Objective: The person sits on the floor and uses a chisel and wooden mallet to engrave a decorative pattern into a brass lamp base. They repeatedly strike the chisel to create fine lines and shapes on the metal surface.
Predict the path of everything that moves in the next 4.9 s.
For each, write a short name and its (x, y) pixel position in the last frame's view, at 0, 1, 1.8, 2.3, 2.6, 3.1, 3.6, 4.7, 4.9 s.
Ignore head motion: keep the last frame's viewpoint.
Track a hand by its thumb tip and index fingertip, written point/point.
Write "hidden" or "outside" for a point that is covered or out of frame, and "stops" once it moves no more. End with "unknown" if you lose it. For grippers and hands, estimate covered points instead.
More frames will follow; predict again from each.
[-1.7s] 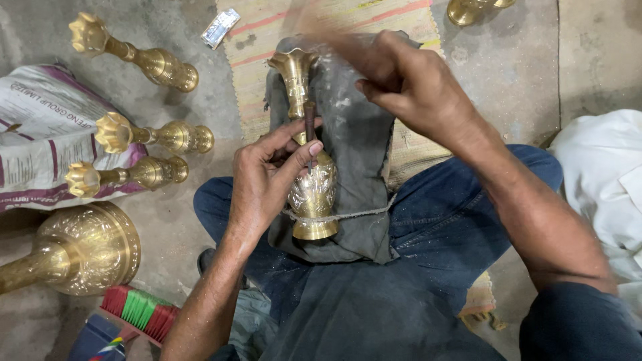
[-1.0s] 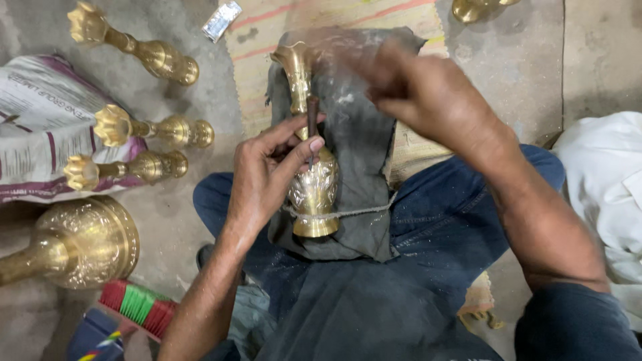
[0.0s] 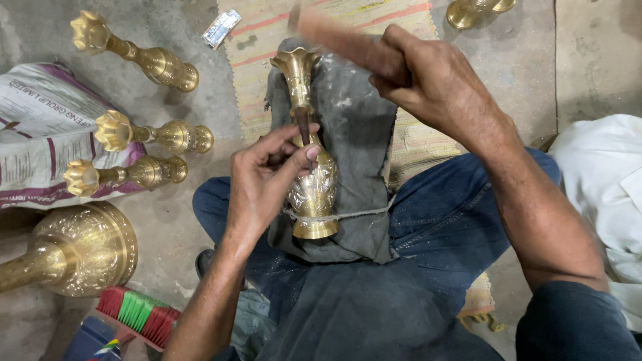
dark metal chisel: (305, 136) (310, 137) (312, 130) (313, 131) (314, 130) (314, 132) (320, 129) stops
wooden stick mallet: (379, 57) (370, 89) (378, 68) (378, 90) (385, 61) (380, 93) (378, 81) (379, 91) (382, 91)
left hand: (314, 149)/(313, 124) (316, 146)/(312, 126) (318, 143)/(321, 122) (318, 143)/(323, 123) (318, 143)/(323, 122) (317, 142)/(322, 122) (325, 141)/(319, 118) (327, 142)/(325, 122) (327, 141)/(325, 119)
right hand: (379, 89)/(391, 63) (387, 99)/(388, 71) (381, 95)/(381, 68) (381, 104)/(391, 78) (379, 101)/(391, 76) (382, 107)/(384, 78) (386, 98)/(388, 69) (380, 104)/(385, 79) (382, 107)/(388, 76)

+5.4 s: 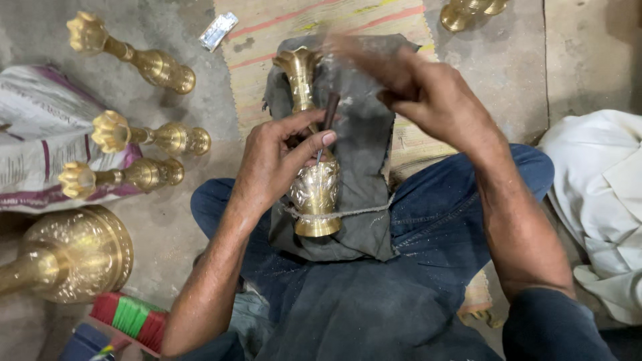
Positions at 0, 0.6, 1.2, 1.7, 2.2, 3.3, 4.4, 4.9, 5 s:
dark metal chisel: (327, 126) (275, 138) (300, 161) (302, 162) (303, 161) (306, 161) (311, 161) stops
wooden stick mallet: (391, 72) (382, 120) (366, 81) (376, 84) (397, 89) (395, 98) (392, 106) (396, 100) (386, 94)
left hand: (332, 137)/(330, 115) (296, 146)/(287, 125) (318, 161)/(302, 161) (317, 162)/(300, 158) (318, 162)/(300, 153) (322, 163)/(304, 150) (324, 164)/(307, 146) (327, 167)/(311, 150) (327, 166)/(312, 150)
right hand: (388, 107)/(398, 80) (368, 136)/(387, 115) (365, 85)/(348, 68) (349, 91)/(335, 66) (364, 97)/(357, 71) (374, 98)/(366, 74) (380, 108)/(373, 87) (383, 105)/(383, 82) (378, 110)/(382, 85)

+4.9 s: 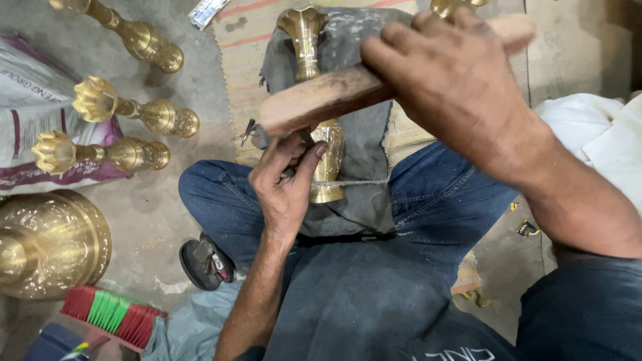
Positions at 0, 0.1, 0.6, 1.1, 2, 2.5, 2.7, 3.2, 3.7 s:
wooden stick mallet: (395, 74) (385, 67) (389, 73) (388, 81) (391, 83) (390, 80) (390, 81) (385, 86) (392, 93)
right hand: (381, 81)/(383, 54) (377, 86)/(383, 57) (386, 74)/(371, 48) (379, 83)/(374, 61) (380, 84)/(373, 59) (381, 93)/(382, 60) (382, 89)/(381, 60) (381, 95)/(381, 66) (404, 100)/(397, 77)

